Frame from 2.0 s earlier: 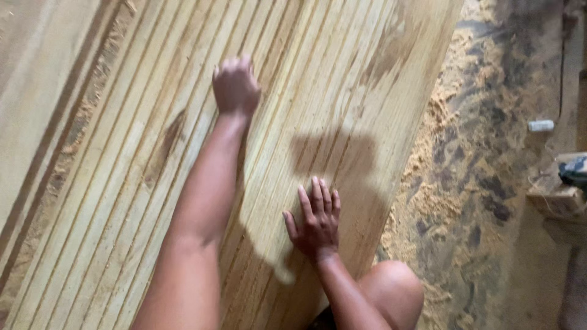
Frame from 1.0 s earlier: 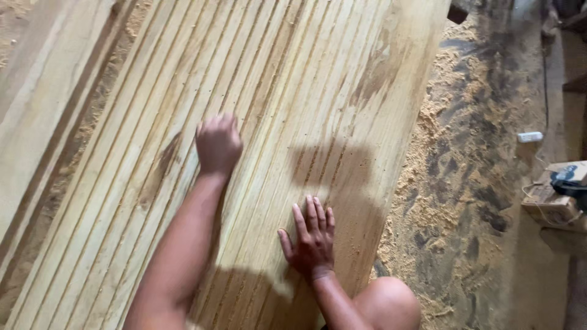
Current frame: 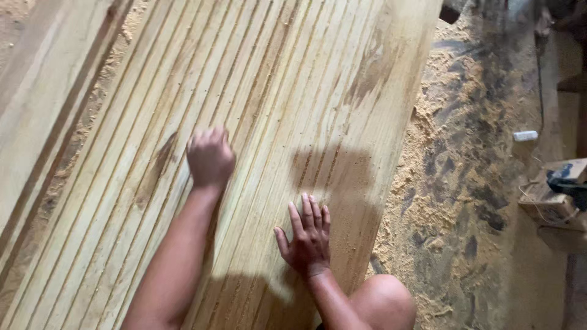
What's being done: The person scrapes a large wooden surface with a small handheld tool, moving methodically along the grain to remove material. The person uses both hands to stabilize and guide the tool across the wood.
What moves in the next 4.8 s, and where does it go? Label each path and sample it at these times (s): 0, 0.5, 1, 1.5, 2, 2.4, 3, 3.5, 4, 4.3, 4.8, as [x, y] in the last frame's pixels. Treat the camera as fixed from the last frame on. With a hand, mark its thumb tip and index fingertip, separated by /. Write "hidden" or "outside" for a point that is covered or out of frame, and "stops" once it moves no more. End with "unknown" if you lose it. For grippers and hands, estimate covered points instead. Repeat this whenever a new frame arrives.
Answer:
small dark folded sandpaper piece: hidden [248, 59] [205, 164] [197, 183] [188, 202] [210, 188] hidden hidden [185, 241] [201, 233] [249, 111]
left hand: [222, 135]/[224, 136] [245, 61]/[246, 64] [207, 168]/[206, 170] [243, 66]/[244, 70] [192, 206]/[188, 210] [211, 192]/[209, 190] [214, 190]/[216, 184] [230, 128]/[230, 129] [187, 240]/[186, 240] [202, 237]/[199, 236] [246, 123]/[246, 119]

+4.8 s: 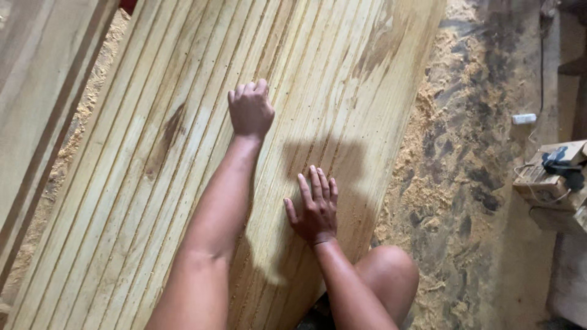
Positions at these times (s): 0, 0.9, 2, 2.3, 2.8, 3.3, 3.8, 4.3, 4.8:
small dark folded sandpaper piece: [265, 83] [280, 56] [237, 166] [222, 204] [222, 221] [223, 238] [259, 145] [257, 273] [188, 251]
dark brown folded sandpaper strip: hidden hidden hidden hidden hidden hidden hidden [282, 203] [269, 198]
left hand: [262, 95]/[262, 91] [279, 61]/[278, 63] [252, 119]/[252, 119] [225, 209]/[222, 209] [250, 156]/[251, 157] [227, 238]/[225, 245] [261, 146]/[261, 145] [266, 297]/[264, 292] [187, 267]/[188, 265]
right hand: [287, 200]/[302, 175] [288, 199]/[304, 175] [287, 199]/[301, 175] [286, 195]/[300, 172] [286, 195]/[300, 172] [288, 195]/[301, 173] [288, 195]/[303, 173] [263, 235]/[274, 208] [262, 217]/[271, 192]

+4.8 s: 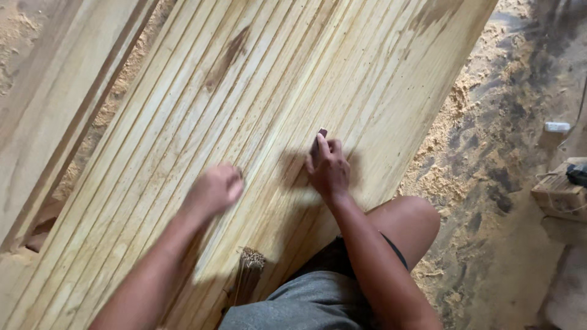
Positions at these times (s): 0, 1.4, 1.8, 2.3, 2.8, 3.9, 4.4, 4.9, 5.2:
small dark folded sandpaper piece: [238, 172] hidden hidden hidden hidden [304, 160] [318, 155] [327, 138] [332, 128]
dark brown folded sandpaper strip: [318, 141] [360, 144] [364, 132] [352, 150] [343, 164] [327, 174] hidden hidden hidden
left hand: [236, 186]/[236, 186] [252, 110]/[233, 86] [253, 110]/[235, 90] [250, 95]/[248, 93] outside [302, 166]/[302, 169] [320, 159]/[315, 159] [328, 149]/[327, 143] [331, 129]/[328, 132]
right hand: [308, 157]/[320, 136] [357, 146]/[354, 158] [363, 135]/[359, 145] [345, 145]/[355, 160] [346, 164]/[348, 174] [325, 175]/[325, 170] [330, 157]/[354, 136] [340, 149]/[361, 131] [338, 152]/[357, 134]

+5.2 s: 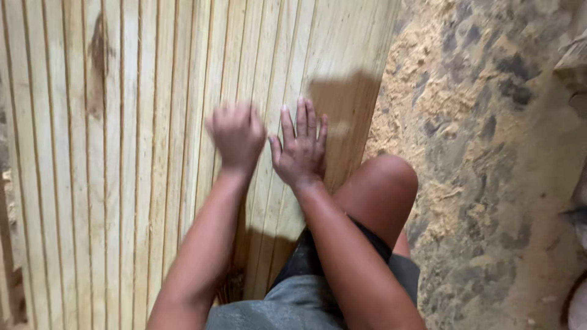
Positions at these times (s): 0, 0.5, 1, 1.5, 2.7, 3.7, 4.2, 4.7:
small dark folded sandpaper piece: [249, 114] [253, 89] hidden hidden hidden [249, 139] [271, 58] hidden
left hand: [252, 112]/[250, 117] [252, 96]/[253, 96] outside [258, 78]/[260, 90] [258, 63]/[257, 69] [254, 145]/[255, 148] [273, 62]/[270, 65] [271, 96]/[265, 99]
right hand: [271, 137]/[285, 107] [273, 136]/[288, 107] [272, 136]/[287, 106] [272, 136]/[286, 108] [265, 135]/[279, 107] [279, 139]/[294, 109] [285, 135]/[290, 110] [284, 137]/[290, 110]

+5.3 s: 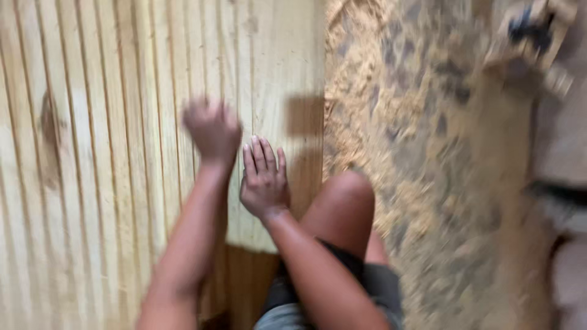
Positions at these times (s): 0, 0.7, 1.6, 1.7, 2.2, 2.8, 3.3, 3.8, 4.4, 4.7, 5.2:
left hand: [228, 109]/[225, 113] [237, 56]/[233, 57] [225, 201]/[220, 203] [227, 195]/[222, 195] [246, 59]/[240, 61] [244, 70]/[246, 78] [240, 104]/[242, 108] [244, 54]/[241, 55] [244, 37]/[243, 38] [242, 98]/[241, 99] [236, 96]/[236, 97]
right hand: [248, 176]/[249, 152] [241, 173]/[245, 146] [249, 167]/[255, 142] [255, 161]/[264, 137] [269, 174]/[280, 152] [269, 174]/[280, 153] [267, 173]/[277, 151] [268, 176]/[279, 154] [270, 174]/[279, 152] stops

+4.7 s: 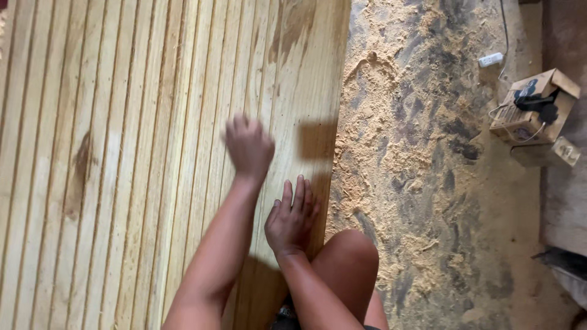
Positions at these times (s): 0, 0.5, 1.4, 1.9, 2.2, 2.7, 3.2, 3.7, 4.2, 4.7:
small dark folded sandpaper piece: hidden hidden hidden hidden hidden hidden [222, 259] [216, 289] hidden hidden
left hand: [259, 131]/[258, 132] [253, 129]/[254, 129] [267, 82]/[259, 81] [246, 226]/[244, 225] [246, 238]/[241, 237] [245, 248]/[243, 244] [225, 259]/[221, 258] [217, 284]/[212, 284] [230, 248]/[225, 246] [230, 193]/[228, 194]
right hand: [278, 203]/[289, 182] [276, 201]/[287, 181] [278, 202]/[288, 182] [275, 196]/[288, 176] [268, 212]/[274, 186] [250, 237]/[245, 212] [249, 241]/[252, 212] [246, 248]/[252, 213] [243, 269]/[246, 225] [237, 275]/[245, 225]

